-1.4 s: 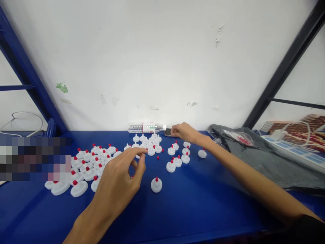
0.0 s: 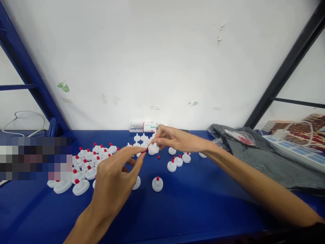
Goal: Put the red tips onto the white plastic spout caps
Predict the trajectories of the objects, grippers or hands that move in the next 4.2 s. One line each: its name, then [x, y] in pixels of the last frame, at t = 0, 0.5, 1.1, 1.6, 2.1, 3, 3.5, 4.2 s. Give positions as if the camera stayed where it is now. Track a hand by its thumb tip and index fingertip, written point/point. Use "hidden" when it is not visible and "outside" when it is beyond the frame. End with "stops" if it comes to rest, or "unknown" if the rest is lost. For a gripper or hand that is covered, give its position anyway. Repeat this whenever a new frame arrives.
white plastic spout cap: [153, 148] [155, 159] [157, 162] [157, 162] [157, 163] [204, 173] [212, 175] [212, 175]
small red tip: [147, 150] [145, 152] hidden hidden hidden hidden [216, 169] [216, 169]
left hand: [143, 154]/[147, 151] [145, 156]/[149, 149] [152, 159]/[151, 151] [152, 161]/[155, 157] [153, 159]/[152, 146] [139, 150]/[139, 140] [125, 144]/[132, 135] [134, 149]/[138, 145]
right hand: [154, 140]/[156, 143] [151, 154]/[147, 149] [150, 160]/[150, 151] [151, 165]/[150, 152] [150, 168]/[147, 152] [202, 170]/[198, 170] [211, 158]/[202, 143] [157, 138]/[157, 134]

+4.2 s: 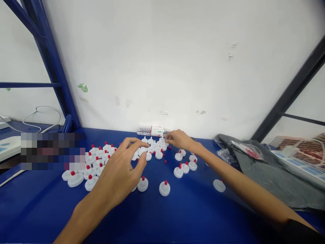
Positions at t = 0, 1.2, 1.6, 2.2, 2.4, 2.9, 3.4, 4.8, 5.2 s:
white plastic spout cap: [165, 142] [162, 153] [159, 154] [158, 154] [157, 154] [157, 155] [158, 155] [177, 163] [177, 163]
small red tip: hidden hidden hidden [167, 149] [167, 150] [166, 150] hidden [177, 159] [177, 159]
left hand: [147, 151]/[149, 147] [158, 158]/[155, 151] [157, 158]/[155, 152] [157, 157]/[157, 152] [157, 157]/[157, 152] [156, 158]/[157, 153] [158, 159]/[159, 154] [153, 149]/[152, 141] [152, 150]/[151, 141]
right hand: [165, 142]/[164, 139] [181, 165]/[180, 160] [179, 158]/[181, 158] [163, 156]/[164, 158] [163, 155]/[164, 158] [162, 154]/[164, 158] [161, 151]/[167, 157] [173, 158]/[173, 161] [166, 144]/[164, 143]

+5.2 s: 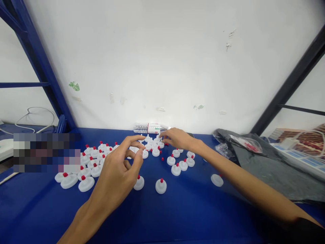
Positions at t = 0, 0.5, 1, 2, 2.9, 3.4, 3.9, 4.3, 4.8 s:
white plastic spout cap: [161, 144] [144, 152] [143, 153] [145, 155] [145, 157] [147, 159] [150, 158] [147, 162] [150, 166]
small red tip: hidden hidden hidden [167, 145] [153, 155] [153, 156] [152, 156] [151, 156] [151, 161]
left hand: [145, 148]/[145, 139] [152, 154]/[147, 140] [151, 154]/[149, 147] [150, 155]/[151, 150] [149, 158]/[153, 153] [153, 163]/[153, 149] [155, 161]/[157, 149] [152, 162]/[153, 153] [151, 168]/[156, 155]
right hand: [163, 141]/[160, 139] [150, 145]/[149, 148] [169, 142]/[166, 143] [168, 146]/[171, 148] [155, 158]/[157, 158] [155, 159]/[159, 161] [157, 156]/[156, 158] [160, 145]/[159, 146] [161, 146]/[158, 147]

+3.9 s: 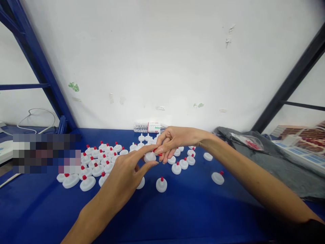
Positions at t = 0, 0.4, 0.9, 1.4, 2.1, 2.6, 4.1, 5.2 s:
white plastic spout cap: [150, 157] [147, 161] [150, 166] [151, 170] [152, 175] stops
small red tip: [152, 155] [151, 155] [151, 160] [153, 164] [153, 169] stops
white plastic spout cap: hidden [156, 151] [156, 151] [156, 151] [159, 149] [146, 153] [164, 168] [163, 167]
left hand: [155, 160]/[157, 148] [153, 162]/[153, 152] [152, 167]/[156, 155] [152, 171]/[157, 164] [154, 170]/[156, 156] [152, 157]/[152, 146] [143, 150]/[145, 145] [146, 154]/[145, 145]
right hand: [157, 155]/[156, 157] [160, 145]/[159, 145] [161, 145]/[158, 147] [159, 148]/[156, 146] [161, 144]/[159, 147] [149, 147]/[151, 147] [159, 172]/[162, 168] [148, 142]/[147, 145]

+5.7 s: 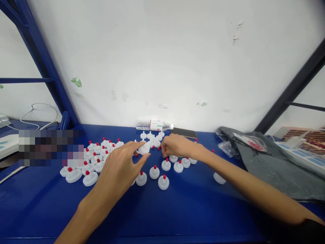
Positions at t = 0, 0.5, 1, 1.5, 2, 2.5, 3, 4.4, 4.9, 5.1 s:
white plastic spout cap: [144, 148] [144, 150] [144, 150] [171, 142] [172, 144] stops
small red tip: [162, 150] [156, 140] [149, 143] [171, 136] hidden hidden hidden hidden hidden hidden
white plastic spout cap: hidden hidden hidden hidden [161, 134] [151, 142] [141, 146] [143, 151] [147, 153] [156, 145]
small red tip: hidden hidden hidden hidden hidden hidden [160, 145] [146, 145] [150, 151] [153, 149]
left hand: [147, 151]/[145, 142] [147, 153]/[145, 143] [148, 154]/[146, 141] [147, 147]/[145, 129] [144, 148]/[144, 133] [151, 149]/[147, 134] [145, 147]/[143, 137] [150, 153]/[148, 144] [154, 157]/[150, 140] [149, 150]/[143, 132]
right hand: [165, 158]/[166, 156] [160, 144]/[156, 143] [148, 150]/[148, 146] [171, 141]/[170, 140] [163, 130]/[163, 128] [153, 139]/[155, 140] [164, 143]/[160, 143] [148, 147]/[146, 147] [155, 155]/[148, 154] [161, 146]/[155, 146]

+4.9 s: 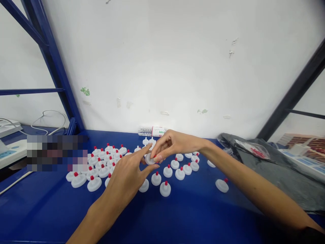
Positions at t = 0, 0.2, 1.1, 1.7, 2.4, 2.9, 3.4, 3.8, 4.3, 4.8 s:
white plastic spout cap: [150, 159] [159, 151] [167, 156] stops
small red tip: [153, 157] [156, 155] [168, 151] stops
white plastic spout cap: hidden hidden [160, 144] [160, 144] [160, 144] [162, 139] [147, 153] stops
left hand: [156, 163]/[153, 146] [152, 156]/[146, 138] [148, 153]/[151, 146] [149, 154]/[153, 149] [149, 154]/[153, 150] [147, 153]/[150, 148] [152, 155]/[150, 146] stops
right hand: [158, 161]/[151, 160] [164, 152]/[158, 152] [166, 146]/[163, 143] [171, 150]/[168, 148] [167, 153]/[166, 150] [161, 136]/[162, 135] [169, 145]/[167, 148] [178, 160]/[174, 157] [178, 160]/[174, 159] [176, 155]/[176, 157]

